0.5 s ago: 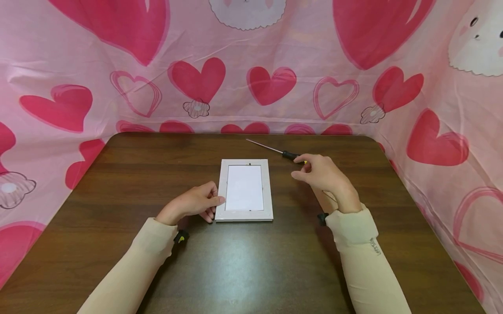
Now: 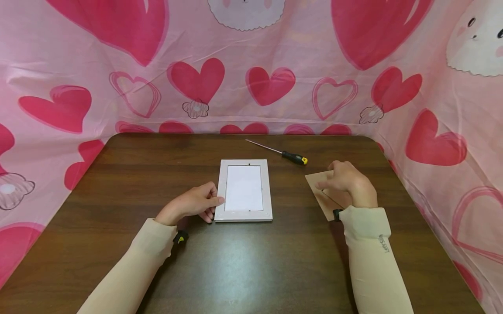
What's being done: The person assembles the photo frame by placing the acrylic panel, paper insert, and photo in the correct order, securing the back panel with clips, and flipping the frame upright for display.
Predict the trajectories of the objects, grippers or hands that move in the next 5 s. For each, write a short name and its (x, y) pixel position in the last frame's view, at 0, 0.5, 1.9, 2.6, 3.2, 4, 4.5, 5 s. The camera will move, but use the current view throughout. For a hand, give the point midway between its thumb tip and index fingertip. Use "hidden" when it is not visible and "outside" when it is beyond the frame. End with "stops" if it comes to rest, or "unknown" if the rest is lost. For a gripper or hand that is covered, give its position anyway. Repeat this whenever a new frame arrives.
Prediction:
brown cardboard back panel with stand: (329, 197) (329, 198) (334, 186) (335, 182) (331, 177) (304, 167) (275, 171) (254, 177)
right hand: (325, 178) (335, 191) (343, 179) (345, 173) (343, 168) (315, 156) (286, 158) (267, 164)

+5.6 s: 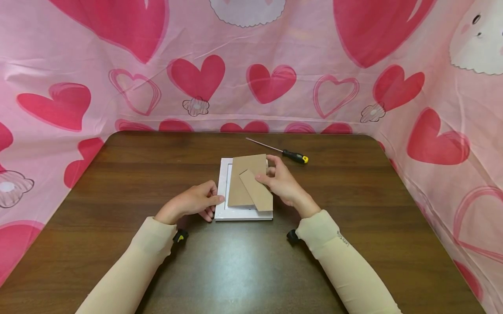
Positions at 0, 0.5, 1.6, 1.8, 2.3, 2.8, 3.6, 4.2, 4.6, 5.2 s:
right hand: (260, 166) (256, 168) (255, 171) (254, 173) (254, 176) (252, 179) (252, 180) (252, 180) (252, 180) (250, 184)

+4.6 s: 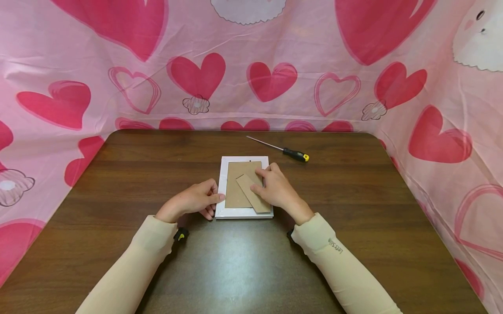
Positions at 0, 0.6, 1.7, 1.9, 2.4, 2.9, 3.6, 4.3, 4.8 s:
right hand: (252, 179) (251, 183) (251, 184) (251, 184) (251, 185) (258, 176) (291, 152) stops

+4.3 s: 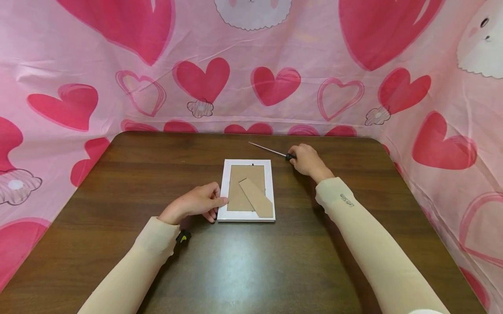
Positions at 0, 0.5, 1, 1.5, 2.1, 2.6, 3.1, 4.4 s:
screwdriver with black and yellow handle: (283, 154) (286, 153) (287, 158) (288, 166) stops
right hand: (291, 157) (294, 156) (295, 161) (296, 169) (303, 174) (303, 171) (299, 175) (302, 171)

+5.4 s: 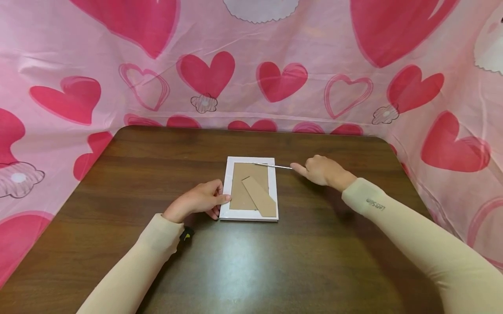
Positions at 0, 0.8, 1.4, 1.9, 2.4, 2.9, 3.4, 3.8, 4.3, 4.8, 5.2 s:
screwdriver with black and yellow handle: (288, 167) (289, 167) (288, 168) (288, 168) (289, 169) (290, 172) (271, 175) (266, 173) stops
right hand: (301, 174) (301, 173) (304, 173) (300, 173) (298, 172) (298, 176) (282, 178) stops

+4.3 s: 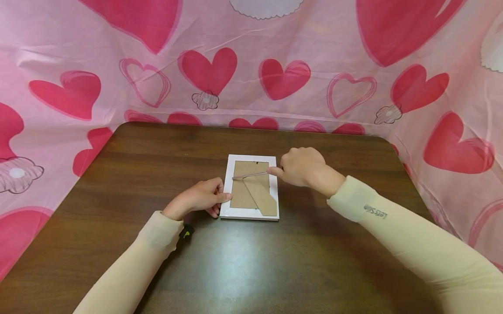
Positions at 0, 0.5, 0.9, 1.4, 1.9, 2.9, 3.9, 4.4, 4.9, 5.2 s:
screwdriver with black and yellow handle: (266, 173) (267, 174) (267, 175) (268, 178) (268, 180) (268, 185) (268, 187) (268, 186) (273, 181) (286, 189)
right hand: (279, 174) (279, 176) (279, 178) (280, 181) (281, 184) (282, 193) (285, 196) (284, 194) (290, 188) (305, 191)

